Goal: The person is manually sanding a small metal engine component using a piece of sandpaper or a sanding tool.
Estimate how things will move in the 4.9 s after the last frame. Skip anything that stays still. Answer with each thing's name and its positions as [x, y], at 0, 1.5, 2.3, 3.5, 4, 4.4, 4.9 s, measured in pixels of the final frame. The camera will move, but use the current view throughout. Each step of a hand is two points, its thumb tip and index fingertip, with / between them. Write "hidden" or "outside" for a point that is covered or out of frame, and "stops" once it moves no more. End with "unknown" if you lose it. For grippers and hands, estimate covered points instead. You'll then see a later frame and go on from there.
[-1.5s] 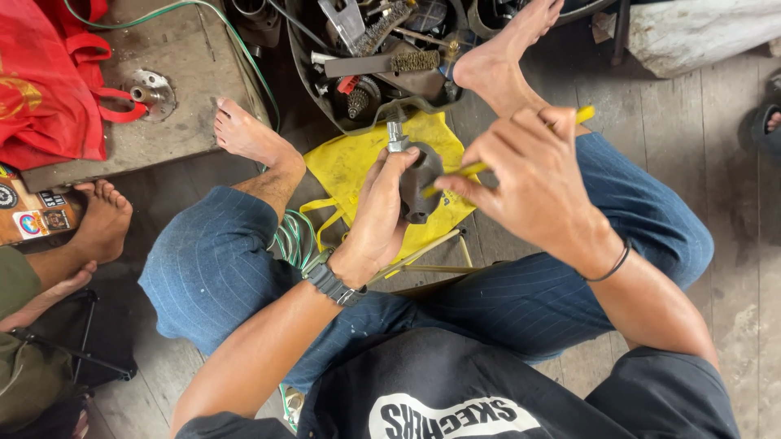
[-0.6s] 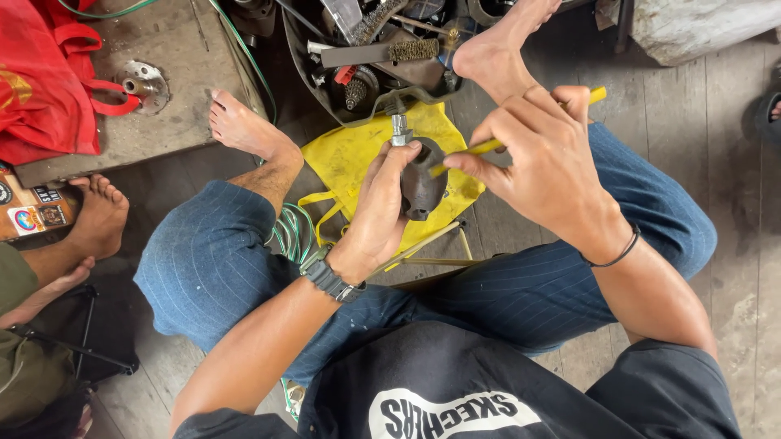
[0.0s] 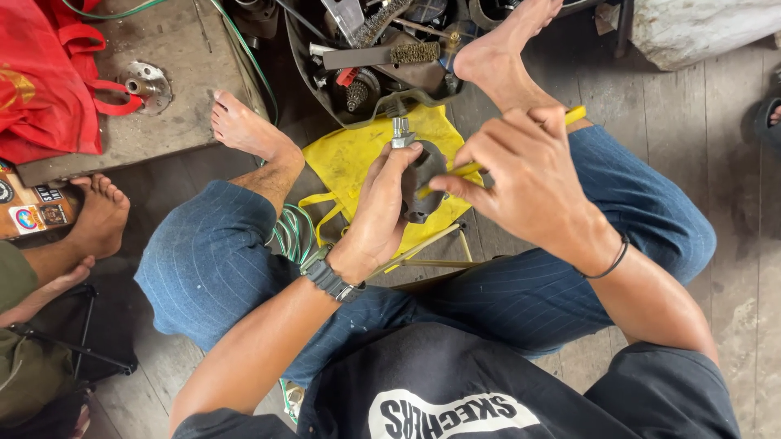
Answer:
yellow stick-shaped sanding tool: [502, 152] [507, 146] [489, 159] [503, 144] [487, 162] [488, 159] [502, 147]
right hand: [426, 190]/[463, 169] [433, 177]/[475, 163] [422, 191]/[457, 176] [436, 173]/[476, 161] [422, 194]/[456, 178] [422, 192]/[457, 176] [431, 179]/[471, 165]

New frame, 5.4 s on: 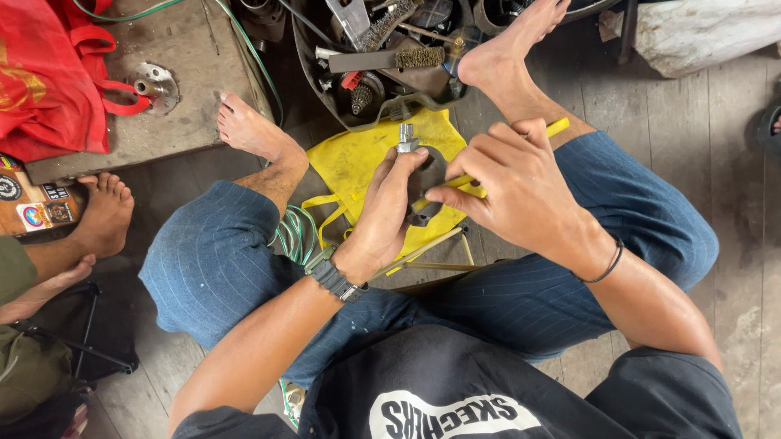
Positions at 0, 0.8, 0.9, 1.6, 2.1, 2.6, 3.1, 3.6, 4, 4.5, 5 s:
yellow stick-shaped sanding tool: [491, 165] [499, 155] [508, 149] [501, 154] [488, 170] [500, 156] [497, 159] [487, 166] [487, 167] [504, 149] [491, 164]
right hand: [424, 195]/[458, 181] [431, 191]/[463, 174] [437, 177]/[476, 165] [430, 183]/[467, 169] [421, 202]/[455, 185] [430, 189]/[463, 172] [428, 191]/[465, 177] [424, 197]/[457, 183] [425, 199]/[458, 183] [437, 178]/[475, 167] [425, 195]/[459, 181]

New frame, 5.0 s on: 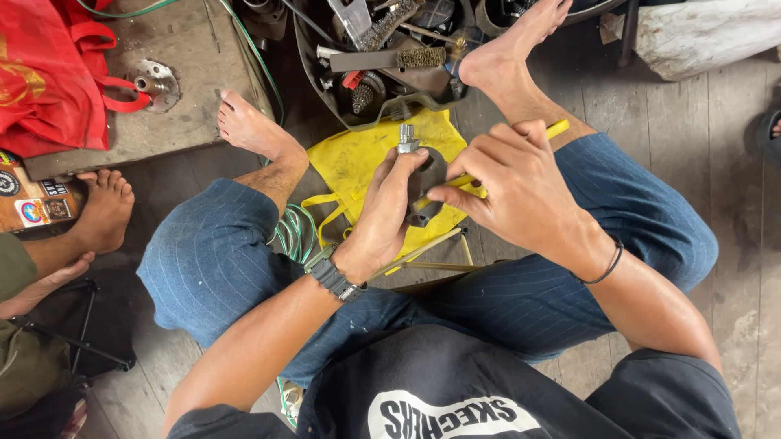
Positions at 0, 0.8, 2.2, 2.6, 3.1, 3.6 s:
yellow stick-shaped sanding tool: [492, 165] [490, 165] [498, 153] [504, 149] [503, 150] [496, 159]
left hand: [420, 152]/[421, 166] [421, 153]/[421, 167] [444, 170]/[429, 154] [427, 154]/[427, 152] [423, 152]/[427, 158] [422, 155]/[427, 161]
right hand: [425, 195]/[459, 181] [426, 197]/[461, 181] [458, 178]/[481, 165] [454, 176]/[497, 162] [451, 177]/[493, 167] [445, 194]/[482, 176]

